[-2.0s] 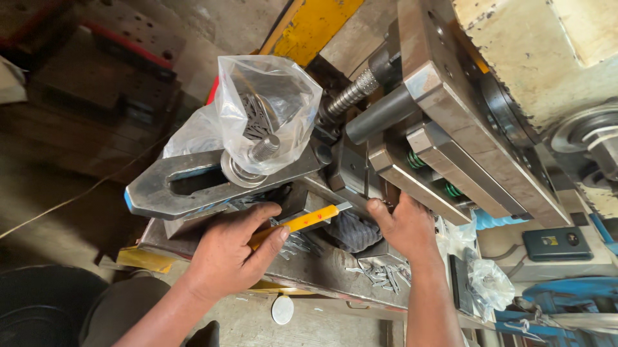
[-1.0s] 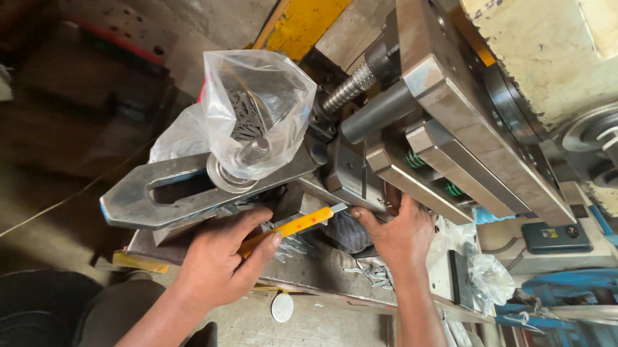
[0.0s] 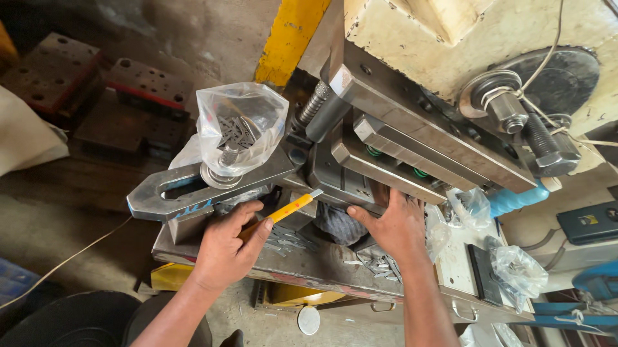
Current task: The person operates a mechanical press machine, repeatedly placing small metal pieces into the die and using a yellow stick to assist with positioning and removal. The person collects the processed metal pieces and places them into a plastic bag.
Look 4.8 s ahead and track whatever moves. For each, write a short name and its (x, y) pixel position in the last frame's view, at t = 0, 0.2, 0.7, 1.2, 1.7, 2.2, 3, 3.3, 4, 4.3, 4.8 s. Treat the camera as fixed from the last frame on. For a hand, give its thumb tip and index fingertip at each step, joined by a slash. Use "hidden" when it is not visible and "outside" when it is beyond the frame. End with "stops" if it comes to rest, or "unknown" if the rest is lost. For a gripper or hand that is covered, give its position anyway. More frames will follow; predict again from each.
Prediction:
yellow stick with metal tip: (284, 212) (282, 210) (274, 198) (278, 201) (280, 204) (279, 207) (277, 214) (266, 216) (338, 197) (355, 194) (354, 198)
left hand: (268, 225)/(261, 207) (267, 223)/(258, 207) (253, 210)/(245, 202) (261, 206)/(247, 206) (270, 207)/(251, 213) (264, 211)/(249, 218) (263, 216)/(249, 222) (254, 225)/(239, 223) (328, 199)/(318, 202) (356, 190)/(349, 192) (349, 196)/(341, 201)
right hand: (348, 212)/(389, 174) (346, 214)/(388, 177) (359, 282)/(370, 270) (362, 286)/(364, 276) (362, 289)/(362, 280) (358, 294)/(359, 285) (358, 297)/(360, 288) (359, 300)/(362, 291) (357, 306)/(362, 294) (358, 306)/(362, 294) (385, 256)/(400, 238)

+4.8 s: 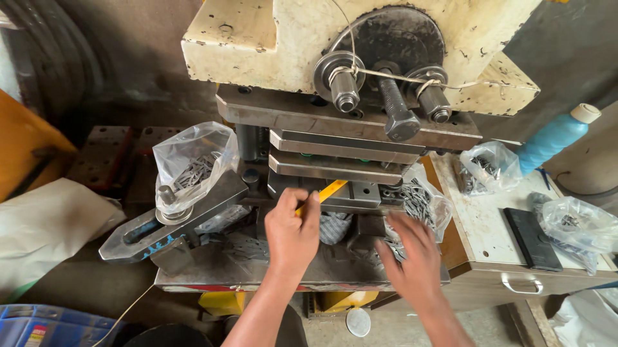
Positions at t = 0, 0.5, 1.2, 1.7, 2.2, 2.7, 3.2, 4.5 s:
yellow stick with metal tip: (320, 197) (259, 237) (258, 236) (259, 236) (257, 236) (258, 214) (294, 189) (310, 184)
left hand: (313, 196)/(307, 203) (233, 247)/(228, 242) (230, 246)/(225, 238) (234, 244)/(229, 235) (233, 244)/(227, 235) (233, 228)/(232, 225) (295, 188)/(290, 190) (310, 182)/(307, 184)
right hand: (379, 244)/(389, 222) (343, 209)/(364, 186) (355, 219)/(374, 192) (338, 216)/(354, 188) (374, 261)/(398, 229) (371, 267)/(372, 258) (364, 265)/(364, 258) (367, 264)/(368, 256)

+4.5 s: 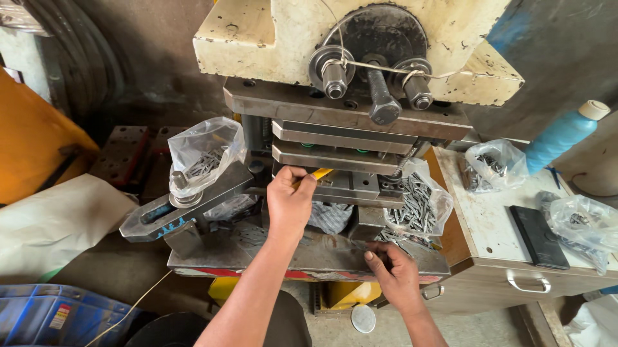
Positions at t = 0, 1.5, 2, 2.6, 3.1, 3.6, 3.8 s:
yellow stick with metal tip: (313, 176) (268, 222) (272, 220) stops
left hand: (312, 174)/(310, 176) (252, 235)/(250, 233) (259, 232)/(258, 233) (262, 231)/(261, 231) (263, 232)/(262, 232) (261, 231)/(260, 230) (258, 233)/(256, 230)
right hand: (368, 255)/(370, 248) (365, 193)/(367, 183) (341, 203)/(364, 161) (349, 185)/(365, 153) (350, 193)/(369, 157) (348, 192)/(371, 160) (353, 210)/(370, 174)

